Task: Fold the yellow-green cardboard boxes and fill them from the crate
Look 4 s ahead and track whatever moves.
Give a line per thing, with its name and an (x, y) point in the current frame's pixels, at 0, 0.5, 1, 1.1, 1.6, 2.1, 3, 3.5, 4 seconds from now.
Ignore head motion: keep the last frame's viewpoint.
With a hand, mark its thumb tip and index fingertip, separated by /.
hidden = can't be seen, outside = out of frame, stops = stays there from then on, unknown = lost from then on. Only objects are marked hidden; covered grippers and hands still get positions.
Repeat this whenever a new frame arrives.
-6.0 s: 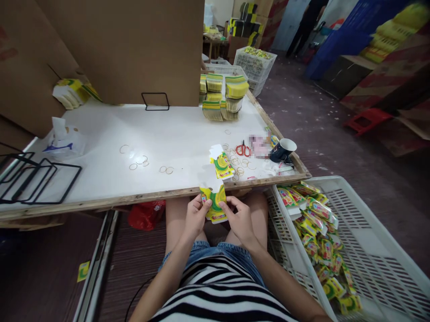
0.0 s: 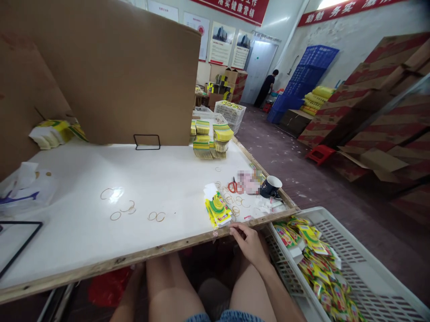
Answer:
yellow-green cardboard box: (217, 207) (217, 207) (220, 207) (220, 207) (224, 212) (211, 265) (214, 263) (228, 293) outside
right hand: (232, 229)/(228, 228) (235, 227)/(231, 227) (222, 213)/(228, 204) (220, 212)/(227, 203) (233, 216)/(233, 216) (221, 260)/(220, 257) (220, 265)/(222, 268) (236, 290)/(234, 259) (258, 306)/(254, 284)

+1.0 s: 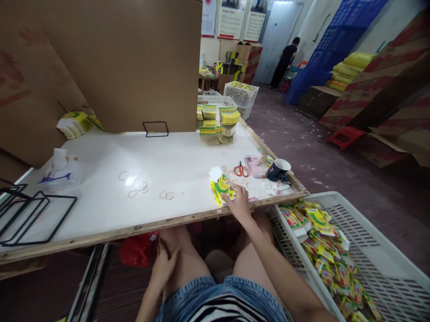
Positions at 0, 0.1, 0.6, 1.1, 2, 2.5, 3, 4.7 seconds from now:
yellow-green cardboard box: (222, 187) (222, 187) (226, 191) (210, 233) (214, 232) (223, 254) (236, 291) hidden
left hand: (177, 248)/(162, 238) (180, 250)/(166, 239) (206, 241)/(206, 228) (207, 238)/(215, 225) (208, 230)/(201, 217) (219, 260)/(216, 230) (232, 295)/(225, 241) (249, 244)/(243, 253)
right hand: (224, 193)/(230, 184) (222, 192)/(230, 183) (234, 195)/(234, 195) (219, 229)/(220, 228) (219, 234)/(222, 237) (230, 252)/(231, 229) (246, 263)/(245, 247) unknown

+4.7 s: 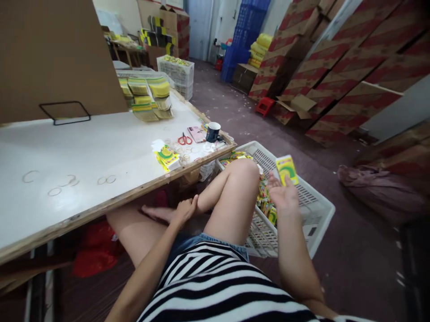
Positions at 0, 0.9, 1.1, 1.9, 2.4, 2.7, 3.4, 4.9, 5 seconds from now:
yellow-green cardboard box: (166, 157) (166, 157) (166, 157) (165, 156) (176, 186) (182, 189) (185, 193) (200, 181) (225, 156)
left hand: (196, 197)/(195, 207) (182, 195)/(181, 202) (182, 193)/(182, 195) unknown

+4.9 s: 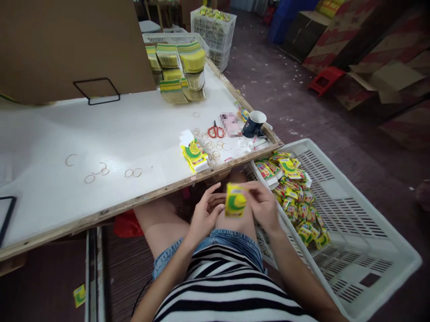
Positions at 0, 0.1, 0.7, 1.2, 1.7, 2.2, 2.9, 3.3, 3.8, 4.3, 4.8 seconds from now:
yellow-green cardboard box: (235, 199) (277, 173) hidden hidden hidden hidden hidden hidden hidden hidden hidden
yellow-green cardboard box: (195, 153) (195, 153) (190, 152) (198, 197) (202, 191) (209, 214) (209, 211) (212, 213) (318, 162) hidden hidden
left hand: (224, 205)/(219, 185) (220, 202)/(214, 183) (201, 202)/(199, 194) (193, 202)/(201, 188) (200, 195)/(184, 180) (207, 213)/(201, 194) (207, 207)/(208, 192) (212, 209)/(206, 194) (198, 195)/(192, 183) (188, 197)/(185, 189) (182, 195)/(180, 185)
right hand: (248, 190)/(245, 188) (280, 177)/(282, 170) (198, 158)/(202, 152) (206, 195)/(208, 192) (208, 196)/(210, 193) (213, 198)/(211, 197) (214, 203)/(211, 193) (215, 198)/(212, 192) (260, 170)/(255, 165) (201, 159)/(202, 157) (200, 164)/(205, 165)

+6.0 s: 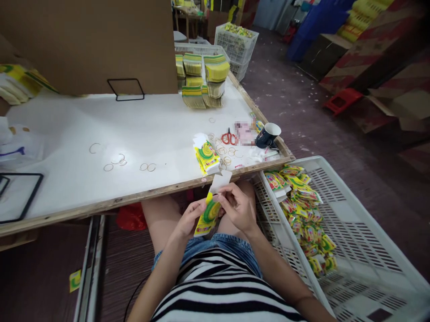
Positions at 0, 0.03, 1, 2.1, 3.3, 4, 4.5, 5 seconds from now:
yellow-green cardboard box: (210, 212) (210, 213) (217, 221) (221, 219) hidden hidden hidden hidden
yellow-green cardboard box: (207, 155) (207, 155) (207, 155) (207, 155) (203, 154) (203, 200) (211, 207) (216, 225)
left hand: (207, 205)/(219, 205) (209, 206)/(219, 205) (215, 219)/(213, 202) (220, 216)/(216, 196) (200, 200)/(196, 190) (201, 198)/(205, 191) (211, 209)/(204, 185) (215, 223)/(208, 187)
right hand: (221, 197)/(218, 194) (221, 196)/(219, 195) (224, 205)/(221, 206) (223, 207)/(221, 197) (213, 160)/(216, 158) (211, 203)/(212, 202) (219, 204)/(221, 185) (222, 203)/(220, 207)

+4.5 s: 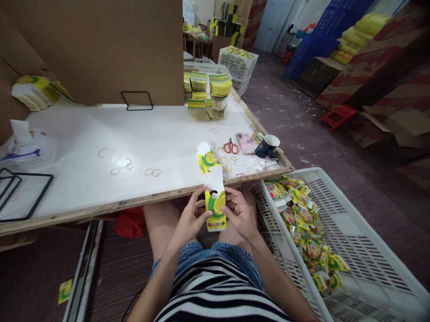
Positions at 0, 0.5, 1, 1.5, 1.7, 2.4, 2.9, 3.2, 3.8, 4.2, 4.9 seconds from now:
yellow-green cardboard box: (216, 208) (219, 225) (220, 218) (230, 209) (317, 182) hidden hidden hidden hidden hidden hidden
yellow-green cardboard box: (208, 158) (208, 158) (208, 158) (208, 158) (208, 158) (206, 166) (204, 203) (210, 205) (216, 217) (220, 212) (226, 210)
left hand: (214, 212)/(208, 189) (218, 225)/(211, 192) (219, 217)/(218, 200) (222, 214)/(216, 193) (217, 206)/(212, 192) (200, 202)/(197, 191) (204, 209)/(209, 192) (210, 213)/(212, 194) (209, 217)/(221, 208) (214, 215)/(219, 208) (216, 212)/(213, 195)
right hand: (222, 207)/(224, 190) (225, 207)/(223, 212) (222, 209)/(221, 200) (242, 198)/(243, 192) (255, 186)/(255, 182) (220, 169)/(220, 170) (215, 204)/(215, 201) (216, 208)/(217, 203) (219, 218)/(209, 217) (217, 218)/(211, 216) (227, 211)/(226, 195)

